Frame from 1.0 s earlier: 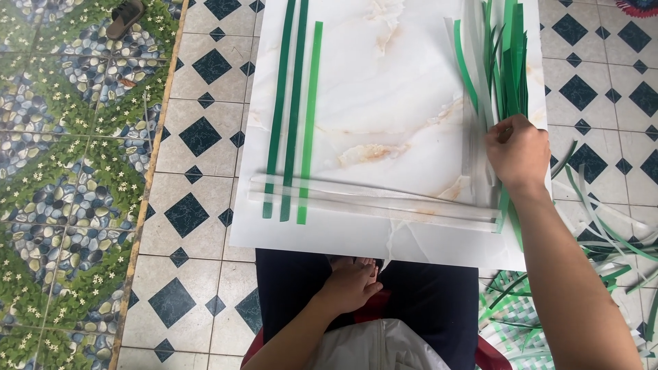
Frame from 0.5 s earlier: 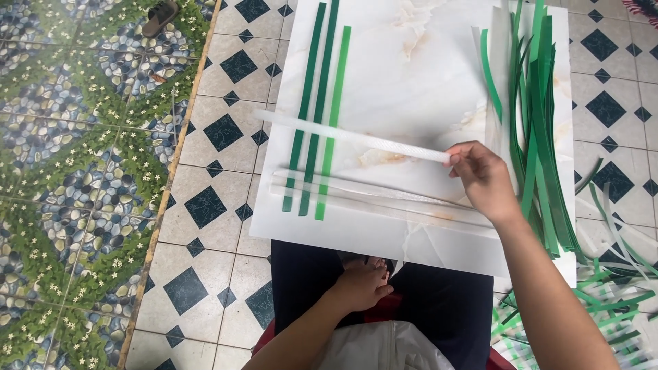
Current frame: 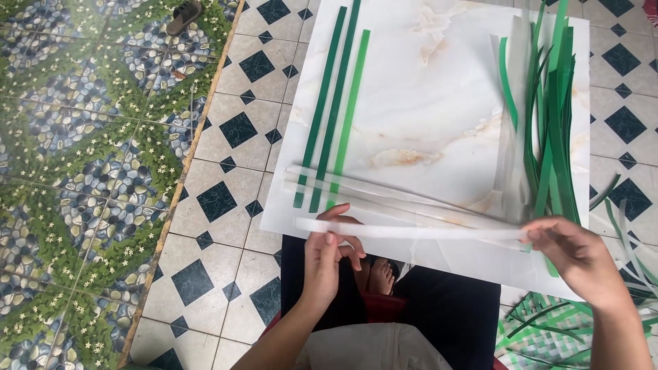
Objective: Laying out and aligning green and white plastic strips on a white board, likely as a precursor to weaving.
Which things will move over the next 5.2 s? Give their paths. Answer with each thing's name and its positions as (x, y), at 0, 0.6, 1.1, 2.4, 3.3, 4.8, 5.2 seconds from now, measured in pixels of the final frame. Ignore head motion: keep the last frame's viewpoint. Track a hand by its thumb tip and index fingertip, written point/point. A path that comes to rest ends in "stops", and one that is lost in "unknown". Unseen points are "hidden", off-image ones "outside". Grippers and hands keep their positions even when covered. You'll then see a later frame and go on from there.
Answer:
translucent white plastic strip: (411, 231) (397, 188) (384, 163) (619, 111) (542, 97) stops
translucent white plastic strip: hidden hidden hidden hidden hidden (414, 89) (384, 163)
left hand: (331, 233)/(350, 214) (301, 176)/(299, 175) (292, 148)/(290, 147) (368, 148)/(354, 110) (431, 328)/(446, 311) (426, 318)/(439, 301) (425, 320)/(439, 302)
right hand: (535, 239)/(524, 234) (504, 205)/(500, 200) (484, 181)/(478, 183) (619, 203)/(628, 209) (543, 175)/(567, 174) (495, 169)/(483, 172) (494, 193)/(489, 207)

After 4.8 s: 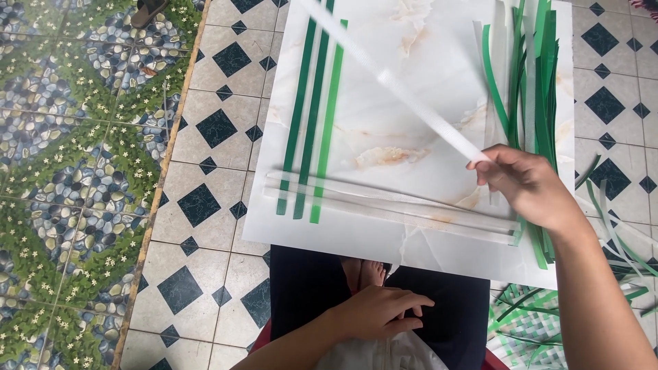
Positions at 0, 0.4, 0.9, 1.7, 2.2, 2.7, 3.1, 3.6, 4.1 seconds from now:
translucent white plastic strip: (396, 87) (368, 166) (394, 178) (544, 111) (570, 123) (535, 121) (525, 106) stops
translucent white plastic strip: hidden hidden hidden (488, 118) (488, 118) (488, 118) (488, 118) (449, 92) (416, 92)
translucent white plastic strip: hidden hidden hidden (496, 127) (496, 127) (496, 127) (496, 127) (477, 102) (441, 98)
right hand: (482, 170)/(470, 173) (482, 193)/(478, 207) (508, 193)/(512, 205) (569, 158)/(571, 149) (569, 182)/(573, 177) (551, 191)/(551, 188) (530, 165)/(534, 156) (467, 175)/(461, 153) (452, 165)/(471, 150)

